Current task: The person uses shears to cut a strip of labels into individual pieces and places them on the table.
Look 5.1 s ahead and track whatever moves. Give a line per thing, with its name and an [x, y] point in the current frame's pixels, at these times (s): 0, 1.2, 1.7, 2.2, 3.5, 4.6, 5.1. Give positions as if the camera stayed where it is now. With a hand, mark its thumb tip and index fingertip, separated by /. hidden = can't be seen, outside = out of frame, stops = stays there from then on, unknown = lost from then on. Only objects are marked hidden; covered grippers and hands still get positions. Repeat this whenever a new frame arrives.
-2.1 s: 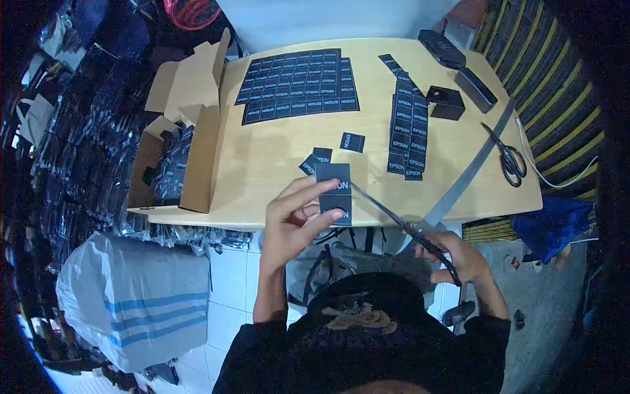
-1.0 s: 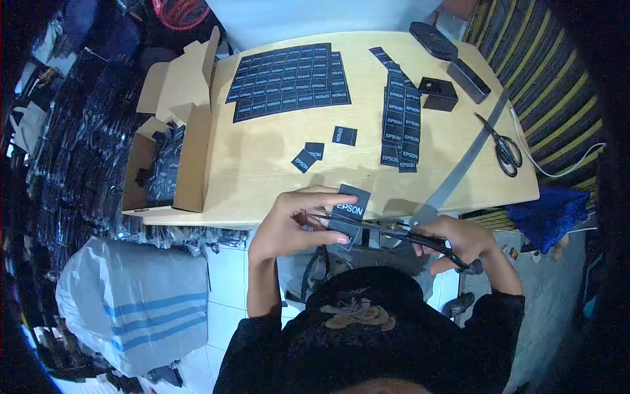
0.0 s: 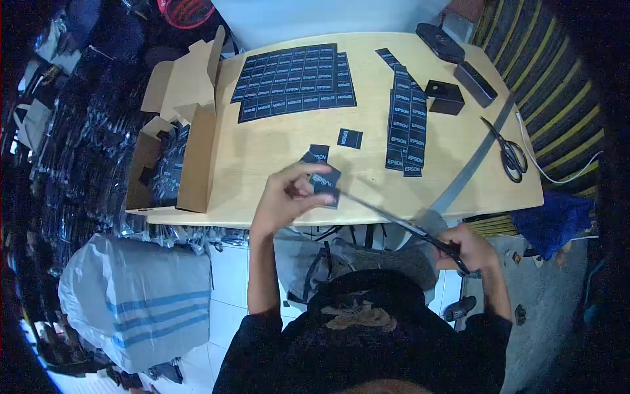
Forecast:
large black-handled shears: [413, 229] [441, 224] [431, 186] [409, 176] [434, 243] [420, 238] [415, 233]
black EPSON label strip: hidden [405, 120] [412, 166] [389, 215] [359, 207] [368, 226] [365, 224]
left hand: [329, 203]/[327, 171] [402, 153]/[397, 123] [387, 204]/[398, 189] [378, 219]/[386, 196] [362, 236]/[367, 180] [369, 251]/[388, 195] [362, 246]/[379, 192]
right hand: [433, 276]/[442, 259] [437, 272]/[445, 266] [419, 218]/[412, 220] [393, 226]/[399, 218] [460, 304]/[451, 262] [450, 286]/[452, 263] [444, 274]/[454, 257]

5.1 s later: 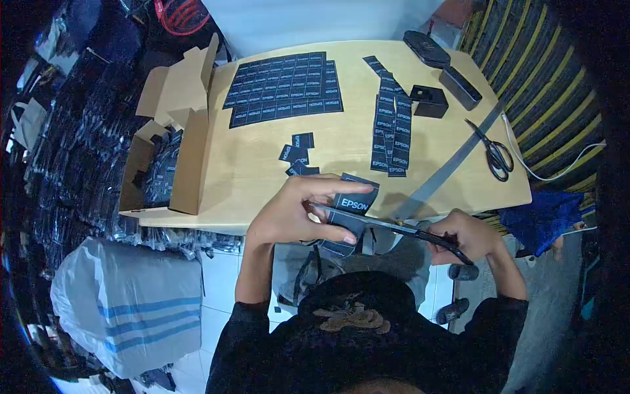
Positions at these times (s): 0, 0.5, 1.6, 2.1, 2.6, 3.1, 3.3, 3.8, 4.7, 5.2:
large black-handled shears: [400, 229] [423, 220] [331, 189] [368, 161] [398, 216] [400, 228] [398, 226] [398, 227] [408, 215] [399, 208]
black EPSON label strip: [348, 219] [317, 208] [297, 205] [353, 202] [326, 192] [344, 214] [345, 212] [345, 213] [317, 216] [265, 201]
single black EPSON label: hidden [313, 168] hidden [262, 176] stops
left hand: [347, 240]/[362, 188] [327, 201]/[330, 161] [307, 209]/[276, 136] [355, 227]/[352, 199] [333, 208]/[327, 167] [342, 235]/[359, 193] [345, 239]/[357, 192] [344, 238]/[355, 192] [329, 207]/[333, 163] [273, 191]/[255, 122]
right hand: [430, 268]/[440, 252] [443, 264]/[454, 250] [344, 248]/[358, 226] [357, 215]/[364, 211] [417, 278]/[414, 240] [431, 281]/[422, 246] [433, 278]/[423, 248] [430, 277]/[427, 250] [428, 256]/[442, 245] [399, 254]/[404, 239]

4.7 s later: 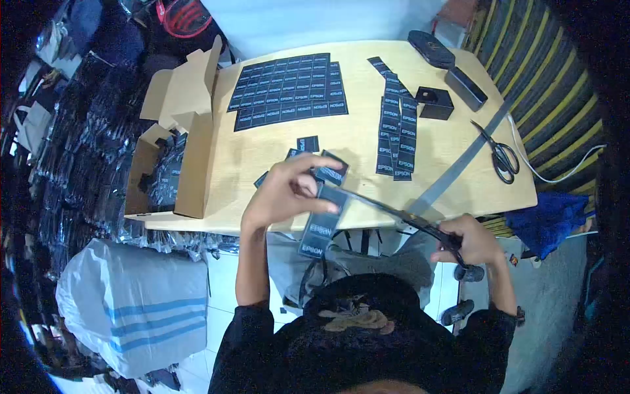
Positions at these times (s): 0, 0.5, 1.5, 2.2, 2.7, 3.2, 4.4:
large black-handled shears: [413, 221] [405, 213] [406, 178] [409, 231] [407, 229] [406, 229] [360, 179]
black EPSON label strip: [322, 223] [270, 206] [343, 198] [346, 220] [349, 219] [349, 220] [359, 225]
left hand: [334, 214]/[338, 169] [278, 196]/[259, 126] [345, 208]/[341, 176] [345, 238]/[354, 186] [348, 236]/[359, 186] [348, 237]/[359, 184] [361, 219]/[338, 160]
right hand: [432, 261]/[447, 250] [403, 259]/[409, 244] [394, 243]/[395, 214] [441, 284]/[435, 254] [436, 280]/[437, 256] [434, 272]/[442, 256] [364, 240]/[366, 226]

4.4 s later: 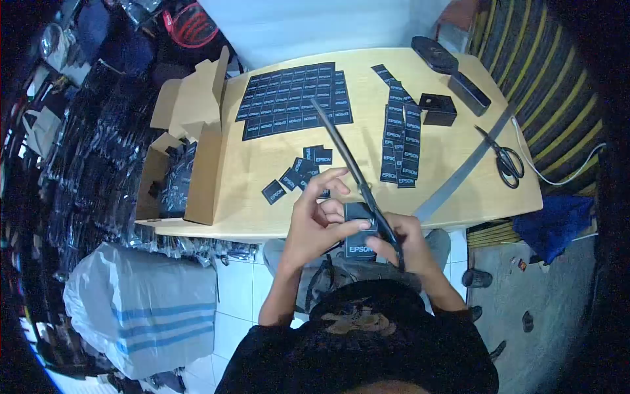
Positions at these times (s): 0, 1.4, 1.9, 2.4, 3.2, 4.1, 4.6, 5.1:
large black-handled shears: [362, 187] [409, 237] [409, 237] [406, 235] [425, 230] [439, 204] [406, 184] [407, 198]
black EPSON label strip: [360, 231] [355, 222] [359, 221] [358, 223] [320, 190] hidden hidden hidden
black EPSON label strip: hidden hidden hidden hidden hidden [398, 129] [384, 210] [381, 219]
left hand: [362, 226]/[340, 169] [350, 241]/[361, 202] [354, 243]/[365, 202] [350, 243]/[363, 203] [327, 206]/[329, 170] [386, 139]/[387, 123] [379, 263]/[385, 236] [377, 223]/[379, 197]
right hand: [365, 246]/[368, 233] [438, 282]/[435, 257] [437, 280]/[437, 256] [435, 276]/[440, 259] [445, 270]/[456, 259] [436, 245]/[429, 247] [395, 220]/[394, 223] [391, 249]/[396, 248]

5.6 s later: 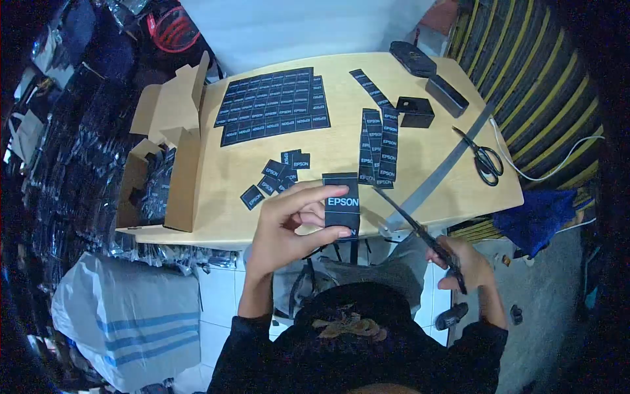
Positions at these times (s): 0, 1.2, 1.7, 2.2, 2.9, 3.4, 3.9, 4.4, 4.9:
large black-handled shears: [423, 234] [404, 240] [411, 241] [449, 229] [391, 181] [423, 211] [403, 245] stops
black EPSON label strip: [342, 206] [360, 223] [360, 219] [355, 250] [357, 237] [328, 221] [338, 235] [354, 233] [356, 228]
left hand: [342, 233]/[342, 188] [355, 247]/[370, 201] [351, 244]/[365, 195] [344, 279]/[365, 249] [365, 256]/[353, 219] [330, 238]/[319, 201] [334, 254]/[347, 209] [348, 254]/[364, 212] [347, 252]/[364, 211]
right hand: [433, 291]/[432, 254] [435, 289]/[436, 262] [440, 283]/[452, 265] [462, 274]/[473, 266] [365, 239]/[371, 216] [423, 293]/[409, 228] [447, 308]/[429, 263] [443, 303]/[428, 265] [442, 300]/[427, 265]

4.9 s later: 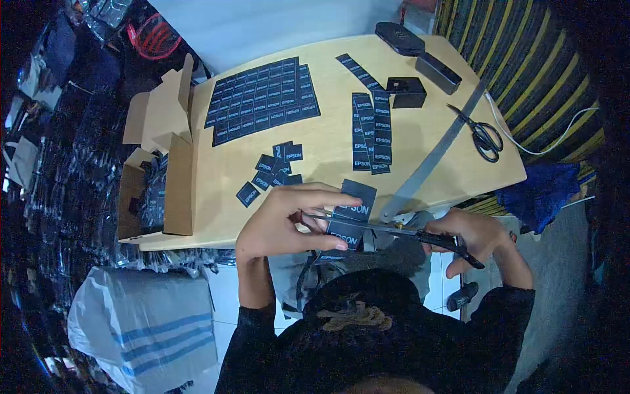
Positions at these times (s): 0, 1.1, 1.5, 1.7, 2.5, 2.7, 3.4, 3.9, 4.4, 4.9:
large black-handled shears: [406, 233] [400, 221] [350, 183] [348, 173] [360, 180] [395, 193] [401, 236] stops
black EPSON label strip: [349, 219] [267, 215] [314, 210] [296, 200] [320, 209] [312, 210] [329, 235] stops
left hand: [342, 244]/[356, 200] [271, 201]/[267, 154] [317, 216]/[305, 161] [295, 186]/[276, 154] [327, 221]/[319, 197] [317, 216]/[306, 182] [332, 243]/[335, 203] [331, 249]/[334, 206] stops
right hand: [446, 287]/[429, 251] [425, 269]/[431, 249] [343, 240]/[347, 217] [344, 230]/[348, 208] [350, 238]/[358, 222] [405, 263]/[394, 222] [434, 289]/[422, 254] [433, 285]/[425, 254] [433, 281]/[431, 255] [433, 279]/[432, 254]

